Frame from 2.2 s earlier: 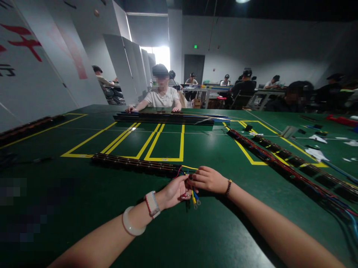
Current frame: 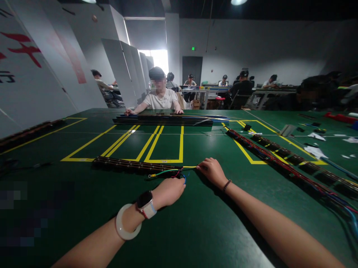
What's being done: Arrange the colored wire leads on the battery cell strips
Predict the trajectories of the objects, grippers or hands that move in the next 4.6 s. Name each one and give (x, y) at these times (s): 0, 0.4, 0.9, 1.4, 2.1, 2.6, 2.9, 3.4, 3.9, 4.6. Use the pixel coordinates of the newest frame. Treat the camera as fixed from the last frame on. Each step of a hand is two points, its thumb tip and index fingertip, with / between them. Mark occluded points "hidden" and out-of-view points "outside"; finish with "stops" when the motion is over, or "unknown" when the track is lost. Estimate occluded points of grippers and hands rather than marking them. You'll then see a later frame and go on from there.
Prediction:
bunch of colored wire leads: (183, 175) (185, 177) (186, 176) (190, 177) (193, 182) (188, 180) (186, 180) (192, 190) (192, 189) (190, 187)
left hand: (188, 187)/(185, 190) (178, 175)/(177, 171) (174, 172)/(178, 165) (190, 187)/(192, 185) (191, 182)/(192, 182) (191, 176)/(195, 181) (191, 176)/(190, 184) (192, 176)/(191, 184) (193, 179)/(191, 186) (194, 179)/(193, 184)
right hand: (197, 167)/(199, 169) (196, 168)/(198, 169) (197, 168)/(198, 169) (196, 168)/(197, 169) (189, 181)/(195, 180) (191, 181)/(193, 182) (190, 185)/(191, 184) (191, 186)/(192, 185) (191, 190)/(194, 189) (192, 191)/(197, 193)

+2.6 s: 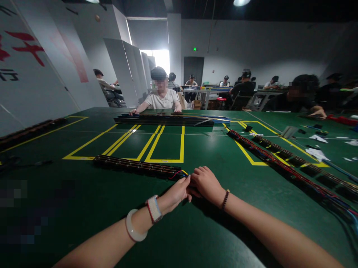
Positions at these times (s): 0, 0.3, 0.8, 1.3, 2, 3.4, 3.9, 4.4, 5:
bunch of colored wire leads: (189, 180) (187, 180) (193, 190) (193, 190) (191, 187) (190, 186) (190, 185) (189, 183) (190, 186)
left hand: (192, 177)/(196, 181) (192, 176)/(191, 184) (193, 177)/(192, 184) (194, 179)/(192, 187) (195, 179)/(194, 184) (190, 176)/(194, 181) (189, 178)/(193, 184) (194, 183)/(194, 185) (194, 186)/(193, 188)
right hand: (192, 181)/(194, 183) (191, 185)/(192, 184) (192, 187)/(192, 185) (192, 190)/(195, 189) (193, 191)/(198, 193) (195, 186)/(190, 185) (195, 185)/(189, 184) (185, 168)/(183, 167) (174, 167)/(175, 168)

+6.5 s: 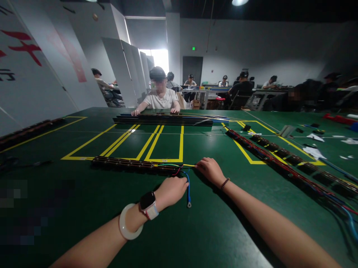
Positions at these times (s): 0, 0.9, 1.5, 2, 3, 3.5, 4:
bunch of colored wire leads: (186, 176) (186, 174) (191, 177) (191, 182) (186, 179) (188, 184) (192, 187)
left hand: (188, 183)/(185, 186) (179, 172)/(180, 161) (189, 182)/(190, 180) (190, 180)/(191, 180) (188, 173)/(191, 181) stops
right hand: (196, 167)/(197, 167) (196, 167)/(197, 167) (195, 167)/(196, 168) (190, 179)/(196, 178) (190, 180)/(190, 181) (189, 184)/(190, 182) (192, 187)/(196, 185)

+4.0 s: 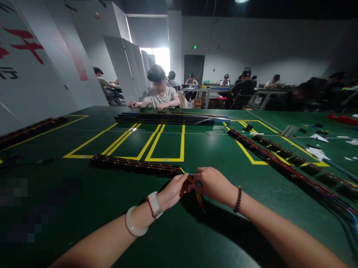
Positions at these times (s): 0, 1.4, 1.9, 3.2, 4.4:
bunch of colored wire leads: (194, 187) (192, 183) (190, 180) (189, 181) (188, 177)
right hand: (193, 187)/(197, 185) (197, 175)/(203, 180) (198, 163)/(204, 166) (182, 167)/(180, 166) (193, 169)/(192, 165)

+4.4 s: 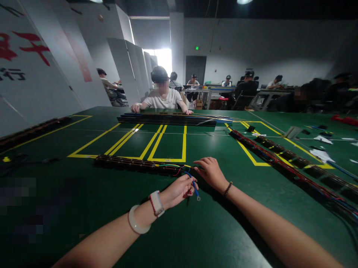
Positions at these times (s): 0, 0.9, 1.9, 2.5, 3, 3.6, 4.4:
left hand: (194, 179)/(196, 180) (192, 184)/(185, 192) (184, 171)/(185, 163) (194, 183)/(194, 187) (193, 181)/(194, 181) (195, 182)/(195, 180) (193, 176)/(194, 181)
right hand: (196, 169)/(194, 165) (201, 168)/(203, 169) (201, 169)/(202, 169) (201, 169)/(201, 169) (192, 183)/(197, 181) (195, 182)/(199, 179) (195, 181)/(196, 181)

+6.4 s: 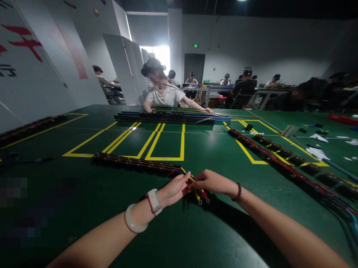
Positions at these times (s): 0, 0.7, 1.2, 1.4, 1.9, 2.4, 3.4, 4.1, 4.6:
bunch of colored wire leads: (194, 185) (190, 179) (191, 182) (191, 183) (191, 182) (192, 180) (191, 185) (190, 177) (186, 174)
left hand: (193, 173)/(194, 178) (192, 176)/(196, 178) (191, 175)/(195, 177) (192, 174)/(194, 176) (189, 177)/(192, 179) (192, 179)/(194, 180) (193, 181)/(191, 179) (193, 178)/(195, 179) (191, 177)/(190, 186)
right hand: (193, 185)/(200, 192) (199, 164)/(205, 167) (197, 174)/(193, 170) (197, 182)/(191, 180) (196, 183)/(190, 180) (192, 173)/(188, 169) (177, 167)/(177, 166) (197, 169)/(198, 167) (198, 168)/(200, 169)

